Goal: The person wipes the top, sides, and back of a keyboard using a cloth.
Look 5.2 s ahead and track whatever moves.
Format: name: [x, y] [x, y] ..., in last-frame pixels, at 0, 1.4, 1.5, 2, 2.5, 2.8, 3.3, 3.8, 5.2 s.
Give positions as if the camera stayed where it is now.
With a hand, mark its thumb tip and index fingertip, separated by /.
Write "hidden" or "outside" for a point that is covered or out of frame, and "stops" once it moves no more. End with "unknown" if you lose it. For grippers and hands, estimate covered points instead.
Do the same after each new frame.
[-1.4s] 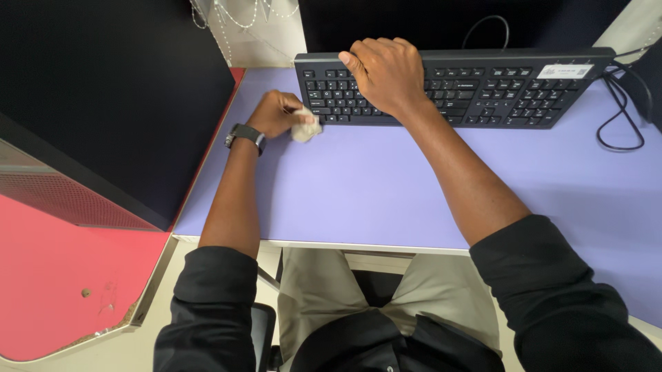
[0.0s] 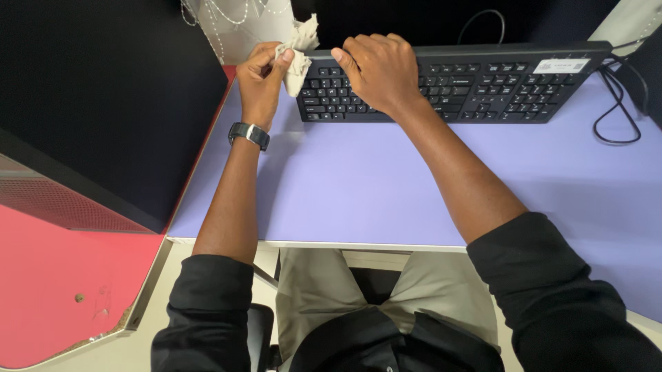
small off-white cloth: [298, 55] [300, 114] [297, 100] [294, 65] [298, 107] [302, 126] [298, 116] [291, 68] [301, 127]
left hand: [291, 53]/[296, 52] [304, 105]/[301, 106] [301, 89]/[299, 91] [291, 58]/[292, 62] [302, 102]/[294, 101] [305, 124]/[302, 115] [303, 109]/[301, 104] [290, 52]/[292, 60] [306, 124]/[304, 114]

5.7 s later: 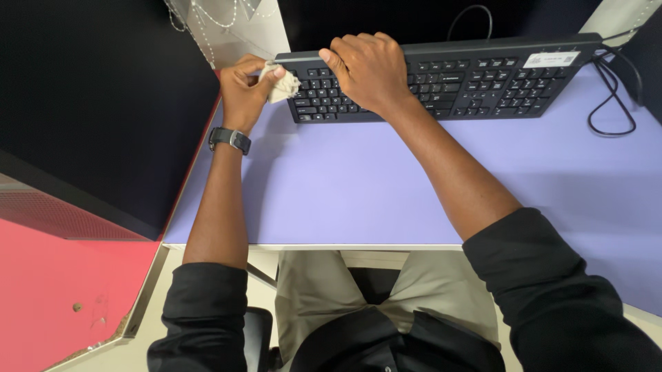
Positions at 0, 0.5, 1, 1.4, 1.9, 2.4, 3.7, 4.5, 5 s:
black wired keyboard: [429, 82] [422, 78] [424, 79] [426, 82] [424, 78] [419, 76] [406, 80] [409, 80] [402, 77]
small off-white cloth: [280, 84] [328, 32] [325, 57] [392, 55] [443, 45] [432, 44] [586, 50] [580, 41] [564, 103]
left hand: [281, 71]/[280, 69] [319, 56]/[324, 22] [298, 26]/[304, 22] [317, 34]/[309, 62] [316, 27]/[310, 56] [382, 20]/[358, 56] [368, 15]/[347, 56] [415, 57]/[378, 41] [413, 57]/[373, 42]
right hand: [320, 52]/[343, 64] [324, 40]/[324, 6] [317, 56]/[326, 40] [403, 54]/[398, 46] [449, 42]/[449, 35] [451, 33]/[433, 19] [572, 45]/[570, 36] [577, 23]/[569, 12] [550, 101]/[546, 95]

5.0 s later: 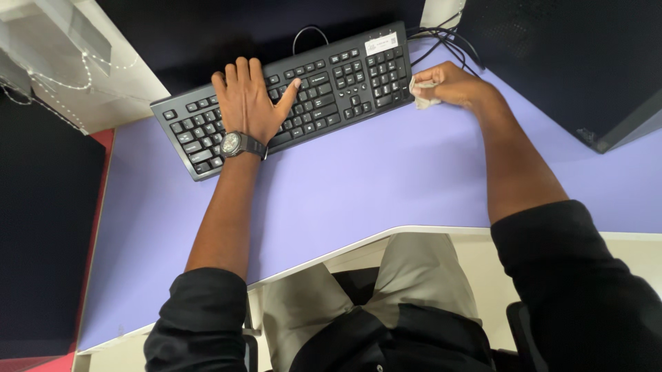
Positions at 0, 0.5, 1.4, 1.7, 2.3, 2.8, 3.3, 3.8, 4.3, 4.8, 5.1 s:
black wired keyboard: [293, 100] [295, 101] [304, 119] [309, 125] [318, 112] [326, 105] [351, 87] [336, 76] [329, 71] stops
small off-white cloth: [424, 92] [413, 46] [436, 87] [395, 77] [382, 117] [328, 128] [348, 88] [308, 65] [225, 83] [412, 18] [392, 23]
left hand: [295, 82]/[256, 77] [299, 85]/[258, 72] [303, 100]/[267, 91] [307, 105]/[274, 99] [276, 175]/[261, 113] [279, 167]/[262, 115] [269, 136]/[249, 112] [253, 92]/[233, 98] [231, 93]/[220, 97] [244, 86]/[223, 93] [244, 85]/[222, 92]
right hand: [414, 92]/[410, 89] [405, 37]/[405, 29] [425, 93]/[424, 76] [384, 86]/[384, 66] [384, 118]/[373, 106] [335, 141]/[315, 126] [364, 92]/[337, 77] [306, 70]/[299, 44] [230, 94]/[226, 70] [415, 13]/[415, 6] [392, 19]/[400, 11]

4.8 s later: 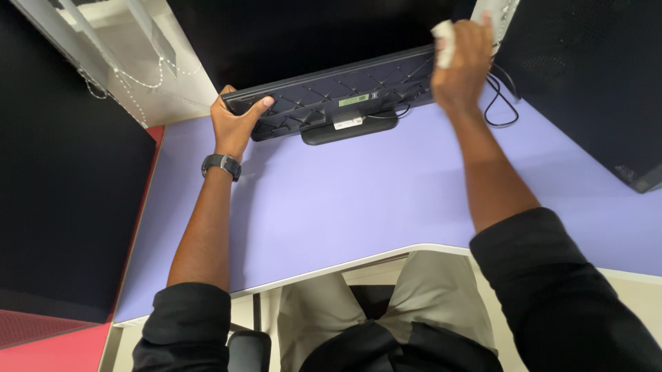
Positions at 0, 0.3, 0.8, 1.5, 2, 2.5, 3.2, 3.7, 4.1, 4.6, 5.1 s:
black wired keyboard: [357, 90] [353, 91] [354, 88] [349, 89] [348, 90] [349, 85] [351, 89] [347, 99] [345, 121] [344, 127] [349, 128]
small off-white cloth: [445, 42] [424, 46] [241, 103] [408, 39] [372, 55] [212, 107] [459, 28] [486, 23] [444, 60] [333, 101] [283, 116]
left hand: [271, 98]/[250, 104] [271, 97]/[250, 102] [262, 100]/[249, 97] [270, 96]/[250, 101] [269, 96]/[248, 100] [260, 102]/[246, 87] [268, 96]/[249, 103] [249, 84]/[237, 89] [264, 106]/[244, 112] [244, 112]/[240, 120] [271, 118]/[257, 112]
right hand: [448, 37]/[450, 30] [424, 42]/[433, 34] [241, 108]/[242, 76] [420, 49]/[412, 27] [378, 58]/[376, 47] [229, 110]/[212, 94] [463, 41]/[461, 18] [480, 30]/[470, 32] [447, 73]/[448, 68] [339, 113]/[332, 101] [280, 132]/[277, 113]

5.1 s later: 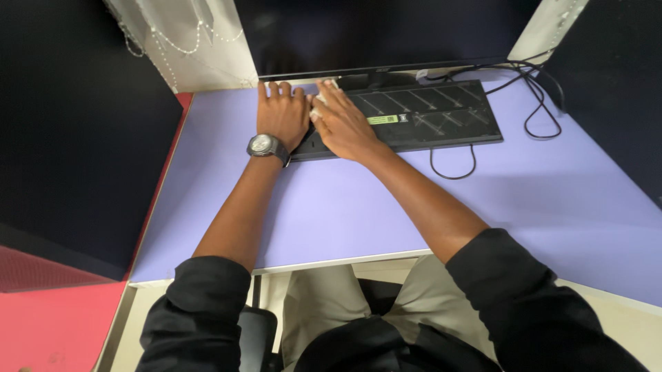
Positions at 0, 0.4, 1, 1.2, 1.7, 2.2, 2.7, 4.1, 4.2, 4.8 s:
small off-white cloth: [321, 99] [327, 97] [320, 100] [319, 103] [332, 103] [324, 107] [324, 98] [301, 112] stops
left hand: [308, 100]/[293, 92] [309, 106]/[305, 104] [307, 107]/[305, 106] [307, 107]/[304, 107] [300, 103]/[292, 106] [296, 104]/[288, 102] [294, 105]/[288, 103] [279, 101]/[275, 101] stops
right hand: [315, 115]/[314, 95] [325, 115]/[322, 95] [333, 116]/[323, 102] [331, 113]/[326, 106] [346, 110]/[335, 105] [340, 111]/[330, 111] [340, 107]/[323, 101] [317, 122]/[302, 112] stops

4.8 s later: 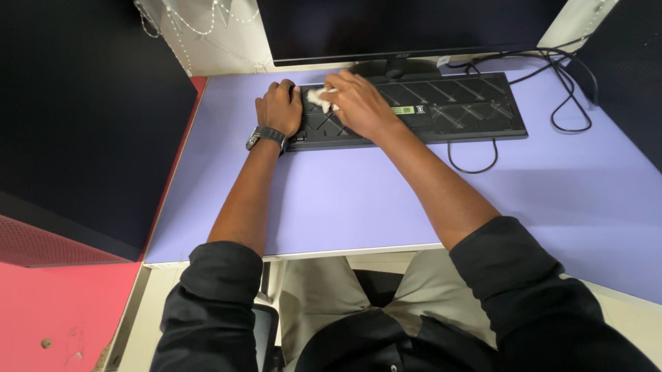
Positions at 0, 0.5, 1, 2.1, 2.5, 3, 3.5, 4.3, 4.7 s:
small off-white cloth: [322, 98] [330, 104] [326, 86] [305, 92] [314, 97] [310, 96] [313, 99] [325, 91] [320, 95]
right hand: [336, 111]/[322, 97] [337, 114]/[338, 107] [337, 96]/[326, 81] [325, 98]/[306, 90] [334, 102]/[316, 96] [331, 101]/[310, 92] [332, 102]/[316, 97] [343, 90]/[321, 86] [338, 98]/[318, 88]

